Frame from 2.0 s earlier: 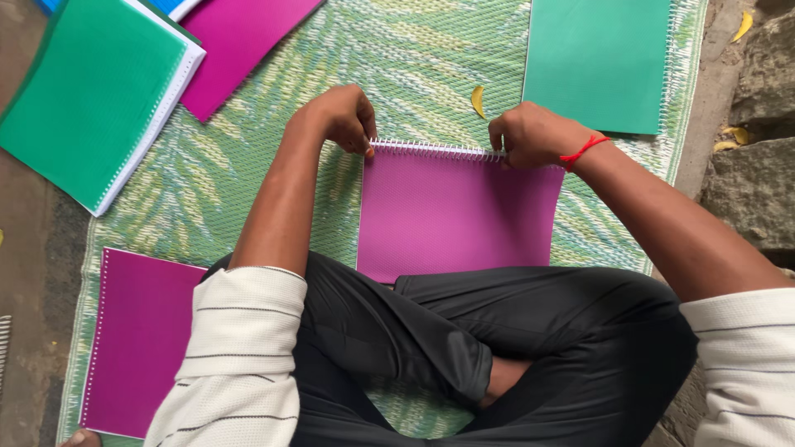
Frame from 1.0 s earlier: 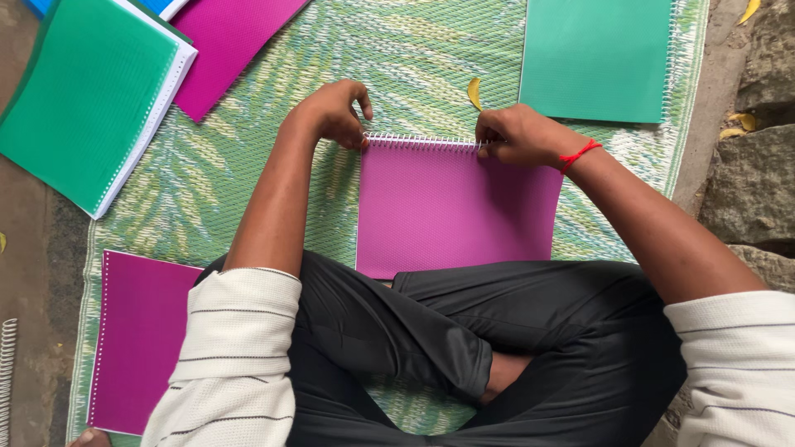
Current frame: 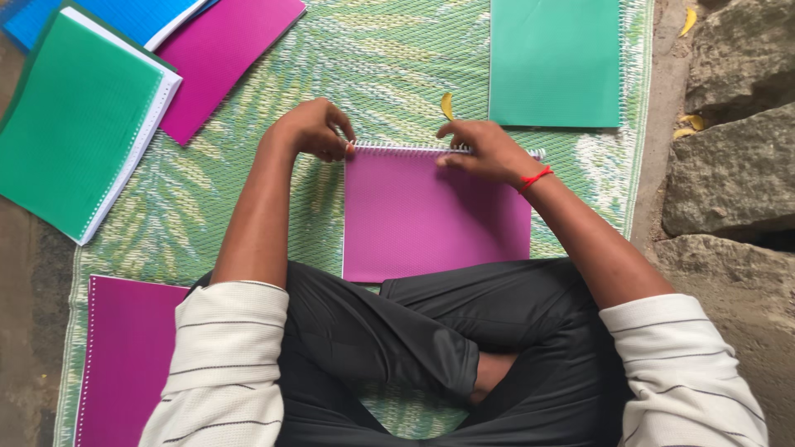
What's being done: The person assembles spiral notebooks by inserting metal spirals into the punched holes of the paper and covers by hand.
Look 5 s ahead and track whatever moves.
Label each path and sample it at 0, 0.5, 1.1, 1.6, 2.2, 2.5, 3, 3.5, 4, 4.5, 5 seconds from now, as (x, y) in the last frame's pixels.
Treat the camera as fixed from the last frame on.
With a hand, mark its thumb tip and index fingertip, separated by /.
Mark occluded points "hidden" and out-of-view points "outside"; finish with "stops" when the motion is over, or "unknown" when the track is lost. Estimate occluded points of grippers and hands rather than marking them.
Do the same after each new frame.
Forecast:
light magenta notebook: (437, 212) (444, 209) (443, 210) (445, 210) (444, 209) (444, 214) (446, 210) (452, 210) (434, 228) stops
white spiral coil: (443, 151) (458, 152) (459, 153) (461, 152) (458, 151) (457, 153) (459, 149) (467, 151) (439, 164) stops
left hand: (354, 152)/(354, 141) (377, 150)/(357, 146) (369, 138)/(364, 136) (372, 140)/(367, 134) (375, 140)/(369, 132) (374, 150)/(369, 133) (379, 134)/(370, 123) (385, 135)/(372, 138) (413, 144)/(400, 150) (397, 162)/(405, 161) (402, 176)/(411, 166)
right hand: (444, 156)/(449, 144) (433, 154)/(448, 154) (443, 156)/(450, 144) (434, 154)/(443, 136) (436, 151)/(440, 145) (430, 148)/(430, 145) (440, 148)/(436, 142) (432, 155)/(441, 137) (407, 171)/(407, 163) (470, 163)/(459, 161) (445, 168)/(448, 156)

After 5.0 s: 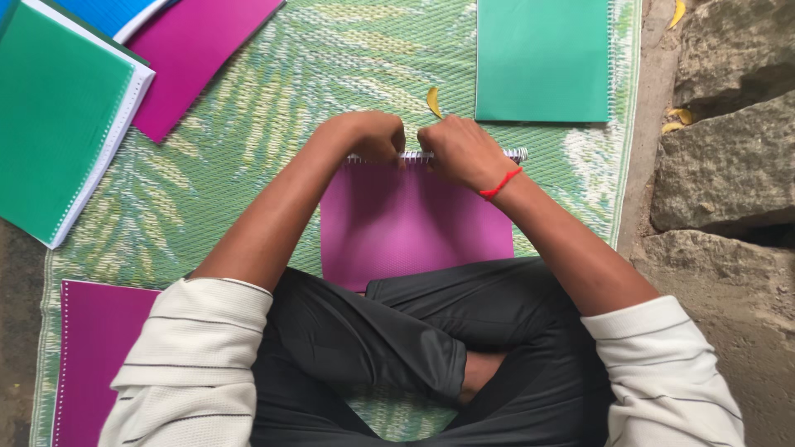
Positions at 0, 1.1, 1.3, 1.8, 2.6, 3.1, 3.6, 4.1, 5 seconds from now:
light magenta notebook: (417, 222) (412, 215) (412, 212) (410, 210) (411, 208) (417, 204) (414, 199) (461, 61) (557, 26)
white spiral coil: (422, 158) (416, 146) (414, 144) (412, 143) (414, 140) (419, 140) (428, 125) outside (637, 28)
left hand: (388, 170)/(397, 159) (372, 152)/(379, 151) (372, 161)/(382, 140) (384, 135)/(379, 114) (371, 104)/(378, 105) (417, 153)/(412, 132) (423, 144)/(416, 125) outside (388, 36)/outside
right hand: (432, 161)/(435, 149) (408, 160)/(409, 130) (412, 156)/(413, 132) (433, 152)/(428, 129) (543, 99)/(537, 98) (457, 164)/(460, 134) (459, 144)/(454, 126) (548, 70)/(550, 51) (609, 71)/(632, 48)

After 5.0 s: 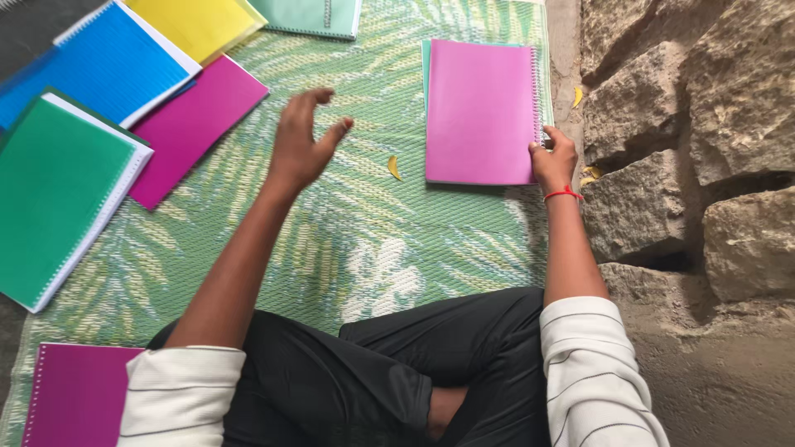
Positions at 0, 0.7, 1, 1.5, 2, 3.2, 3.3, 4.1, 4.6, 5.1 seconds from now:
light magenta notebook: (482, 113) (467, 100) stops
white spiral coil: (537, 114) (519, 107) stops
dark magenta punched notebook: (77, 397) (77, 397) (77, 397) (77, 397) (77, 397) outside outside (63, 264) (344, 197) (359, 171)
left hand: (352, 124)/(330, 97) (374, 190)/(361, 159) (357, 192)/(347, 149) (112, 220)/(67, 193) (53, 350)/(27, 366) (66, 375)/(71, 374) (61, 377)/(64, 374) (156, 200)/(165, 192) (144, 116)/(48, 82) (280, 158)/(257, 114)
right hand: (532, 143)/(547, 126) (496, 146)/(511, 122) (406, 198)/(396, 165) (397, 233)/(379, 206) (405, 224)/(390, 197) (400, 220)/(384, 193) (401, 221)/(385, 194) (319, 250)/(305, 160) (427, 180)/(424, 171) (442, 161)/(442, 155)

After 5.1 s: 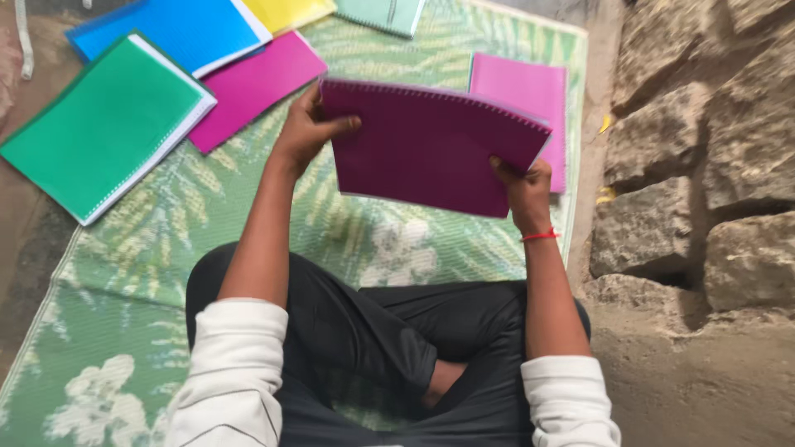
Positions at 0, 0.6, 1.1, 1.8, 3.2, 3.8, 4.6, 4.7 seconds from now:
dark magenta punched notebook: (431, 147) (425, 149) (425, 148) (416, 143) (428, 171) (434, 171) (441, 144) (438, 143)
white spiral coil: hidden hidden hidden hidden hidden (268, 177) (277, 155) (277, 155)
left hand: (358, 126)/(347, 86) (370, 148)/(370, 130) (371, 136)/(370, 128) (364, 92)/(364, 106) unknown
right hand: (493, 160)/(493, 156) (467, 169)/(472, 150) (464, 174)/(472, 158) (471, 165)/(475, 158) (472, 183)/(475, 172) (481, 187)/(483, 173) (491, 164)/(494, 153) (486, 169)/(494, 157)

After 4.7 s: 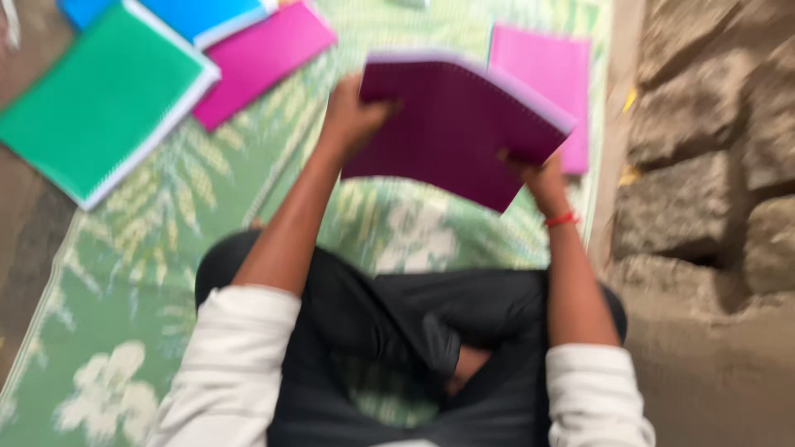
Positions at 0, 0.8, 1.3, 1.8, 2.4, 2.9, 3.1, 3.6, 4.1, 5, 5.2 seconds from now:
dark magenta punched notebook: (450, 128) (462, 122) (463, 123) (454, 105) (455, 112) (434, 153) (422, 181) (417, 203) (403, 204) (413, 214) (403, 214)
white spiral coil: (283, 161) (283, 161) (283, 161) (283, 161) (283, 161) (283, 161) (283, 161) (272, 143) (293, 67) (523, 147) (564, 135)
left hand: (398, 105)/(396, 89) (390, 124)/(393, 112) (395, 127)/(399, 116) (390, 110)/(391, 96) (389, 119)/(392, 107) (375, 148)/(375, 132) (368, 176)/(357, 168) (312, 126)/(290, 109) (325, 73)/(310, 47) (458, 166)/(448, 140) (448, 184)/(446, 149)
right hand: (504, 154)/(512, 140) (516, 157)/(522, 141) (520, 154)/(523, 142) (507, 141)/(515, 126) (507, 149)/(512, 135) (493, 173)/(491, 165) (475, 192)/(472, 189) (469, 206)/(468, 197) (472, 211)/(493, 217) (536, 152)/(538, 159) (546, 162)/(558, 146)

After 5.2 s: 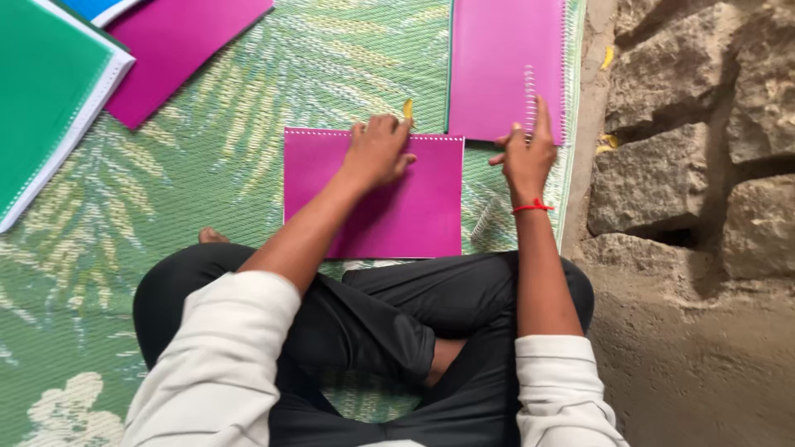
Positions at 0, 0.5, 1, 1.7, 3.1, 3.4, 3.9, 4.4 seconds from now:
dark magenta punched notebook: (374, 195) (374, 195) (374, 195) (355, 206) (357, 215) (356, 216) (357, 209) (359, 209)
white spiral coil: (528, 118) (492, 115) (462, 137) (452, 124) (433, 138) (471, 112) (446, 127) (446, 133)
left hand: (413, 158)/(409, 120) (434, 149)/(431, 127) (431, 145)/(426, 135) (426, 156)/(431, 127) (428, 156)/(425, 146) (434, 159)/(426, 152) (437, 151)/(438, 141) (429, 152)/(437, 141)
right hand: (514, 131)/(526, 111) (474, 146)/(468, 149) (457, 154)/(453, 150) (449, 152)/(443, 149) (438, 171)/(434, 152) (460, 147)/(466, 130) (482, 147)/(471, 132) (465, 152)/(463, 144)

